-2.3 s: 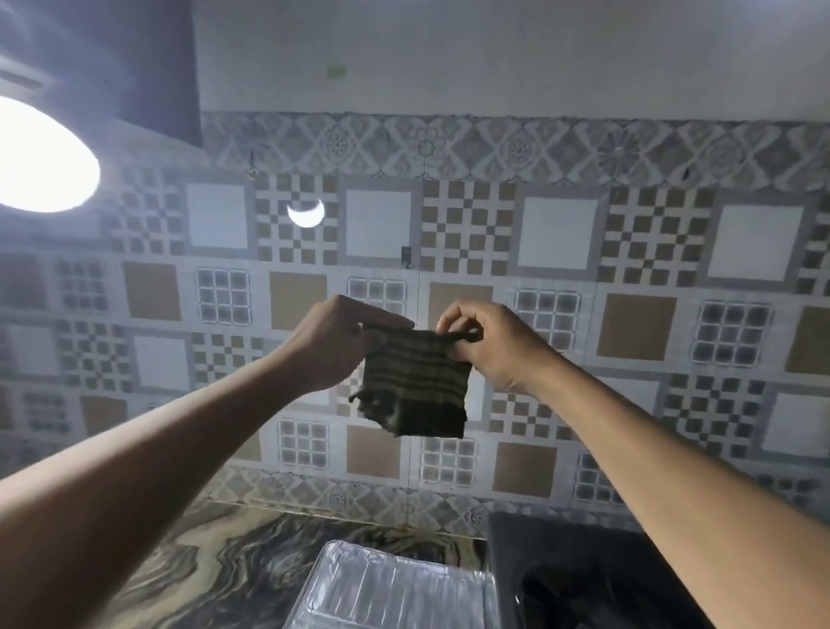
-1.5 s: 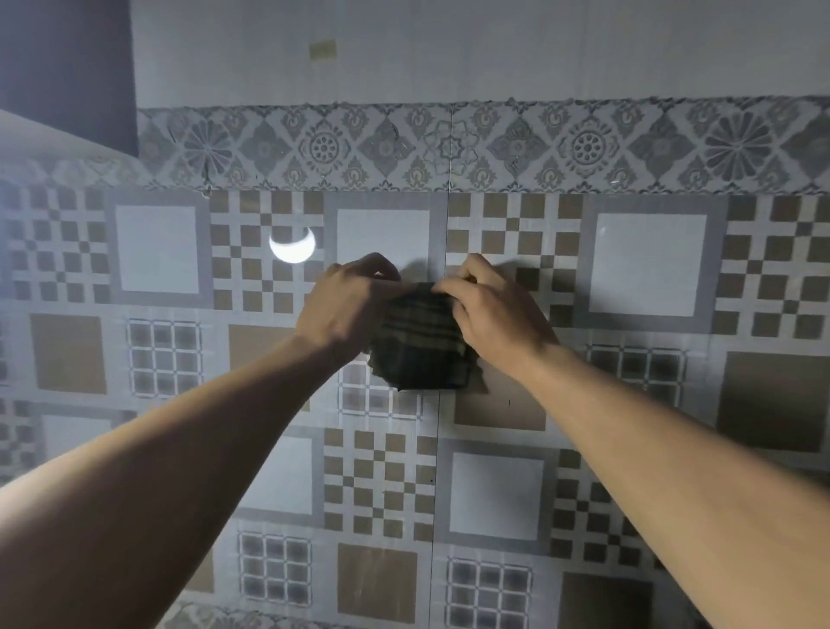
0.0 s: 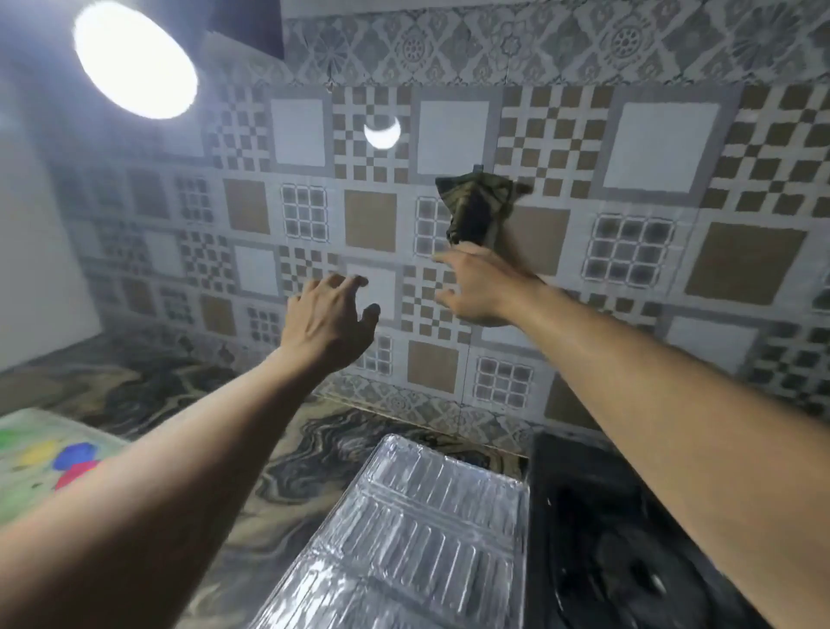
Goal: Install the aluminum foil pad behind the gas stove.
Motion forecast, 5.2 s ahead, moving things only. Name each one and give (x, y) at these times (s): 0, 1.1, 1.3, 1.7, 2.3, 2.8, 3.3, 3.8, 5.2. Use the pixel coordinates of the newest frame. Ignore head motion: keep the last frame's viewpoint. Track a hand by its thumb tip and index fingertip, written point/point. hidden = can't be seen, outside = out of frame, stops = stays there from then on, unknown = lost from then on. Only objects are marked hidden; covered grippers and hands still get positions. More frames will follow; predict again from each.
folding aluminum foil splash guard: (409, 551) outside outside outside (376, 542) (411, 468) (429, 462) (455, 468) (509, 411)
left hand: (377, 304)/(362, 280) (316, 626)/(275, 595) (314, 626)/(273, 603) (302, 578)/(278, 559) (338, 432)/(337, 414) (379, 387)/(397, 372) (379, 385)/(337, 360) (361, 394)/(270, 381) (400, 385)/(406, 385)
right hand: (437, 289)/(434, 250) (345, 561)/(313, 516) (346, 572)/(313, 538) (342, 520)/(325, 502) (414, 384)/(396, 388) (428, 378)/(418, 373) (419, 366)/(413, 369) (424, 373)/(415, 370) (531, 345)/(525, 346)

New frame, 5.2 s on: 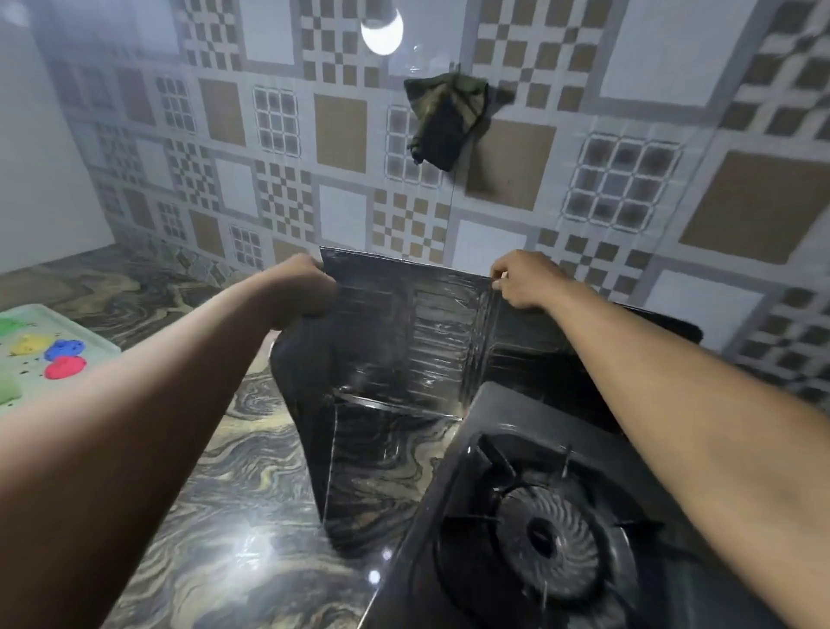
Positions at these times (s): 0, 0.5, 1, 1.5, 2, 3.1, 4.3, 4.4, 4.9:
folding aluminum foil splash guard: (441, 344) (521, 346) (575, 361) (619, 367) (627, 370) (601, 369) (588, 361) stops
left hand: (325, 302)/(337, 305) (430, 316)/(437, 297) (461, 325)/(464, 308) (488, 319)/(497, 300) (479, 337)/(509, 300) (476, 333)/(478, 312) (465, 338)/(470, 326) (470, 336)/(468, 325) (446, 356)/(458, 340)
right hand: (495, 281)/(491, 282) (626, 314)/(605, 315) (630, 322)/(585, 290) (700, 336)/(652, 303) (671, 332)/(623, 290) (517, 291)/(494, 263) (492, 318)/(490, 286) (490, 319)/(491, 283) (489, 329)/(489, 282)

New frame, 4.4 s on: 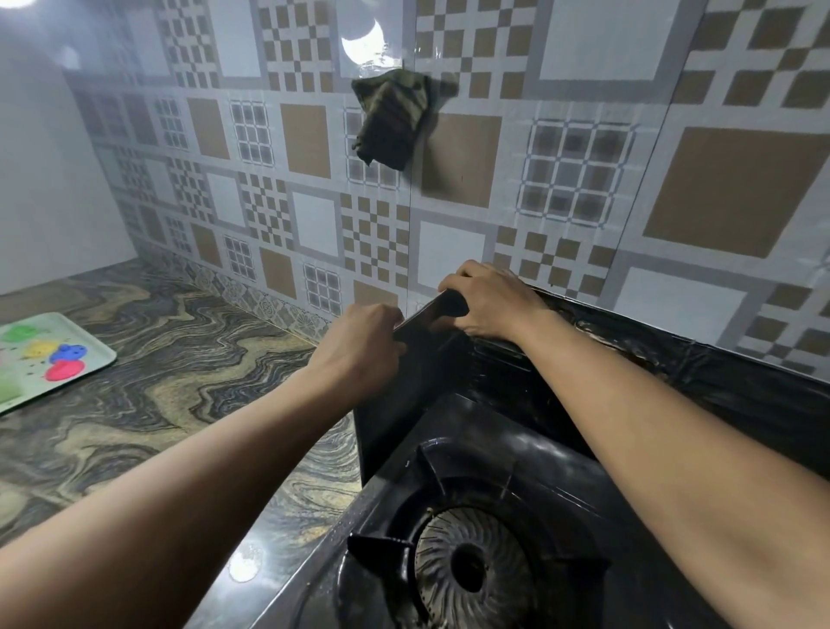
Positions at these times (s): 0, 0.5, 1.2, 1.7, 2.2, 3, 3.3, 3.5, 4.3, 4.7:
folding aluminum foil splash guard: (538, 370) (542, 366) (549, 370) (551, 371) (537, 362) (549, 369) (554, 368) (549, 364) (567, 371) (573, 375)
left hand: (399, 340)/(401, 327) (372, 361)/(389, 343) (414, 346)/(409, 326) (441, 299)/(450, 288) (481, 294)/(498, 279) (543, 296)/(561, 277) (550, 284)/(558, 282) (544, 281)/(549, 282) (614, 306)/(620, 297) (664, 323)/(659, 301)
right hand: (435, 323)/(443, 285) (439, 334)/(442, 284) (494, 312)/(468, 262) (572, 317)/(552, 290) (579, 323)/(560, 281) (626, 329)/(603, 294) (626, 327)/(624, 296) (626, 322)/(628, 305) (725, 352)/(724, 333) (712, 345)/(724, 324)

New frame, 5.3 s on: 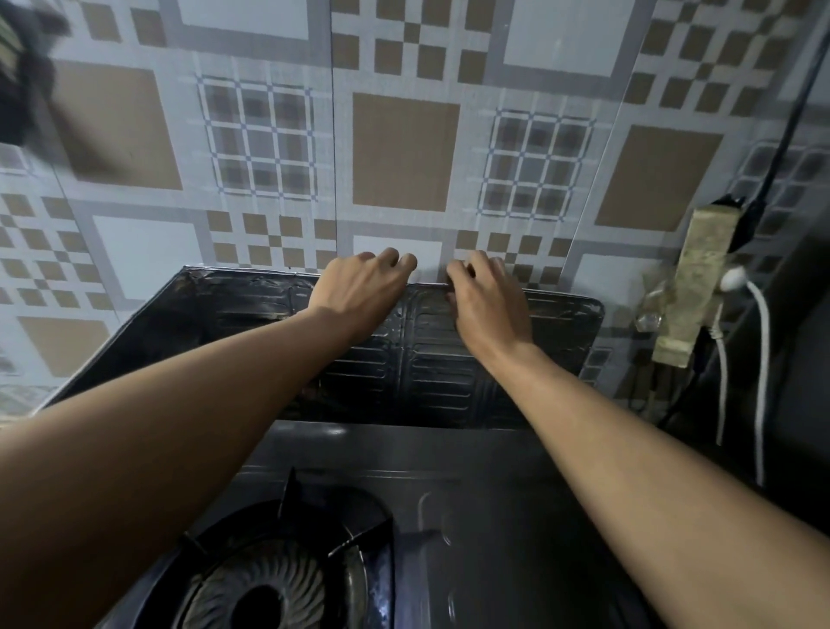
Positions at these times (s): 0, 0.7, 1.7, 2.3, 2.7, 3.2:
folding aluminum foil splash guard: (340, 353) (349, 352) (341, 354) (341, 357) (329, 354) (323, 355)
left hand: (388, 282)/(392, 265) (425, 289)/(447, 264) (427, 287)/(440, 262) (432, 297)/(441, 277) (398, 290)/(418, 281) (407, 290)/(419, 271)
right hand: (463, 301)/(458, 279) (529, 310)/(517, 279) (531, 311)/(526, 280) (529, 308)/(512, 284) (519, 306)/(505, 296) (498, 305)/(492, 280)

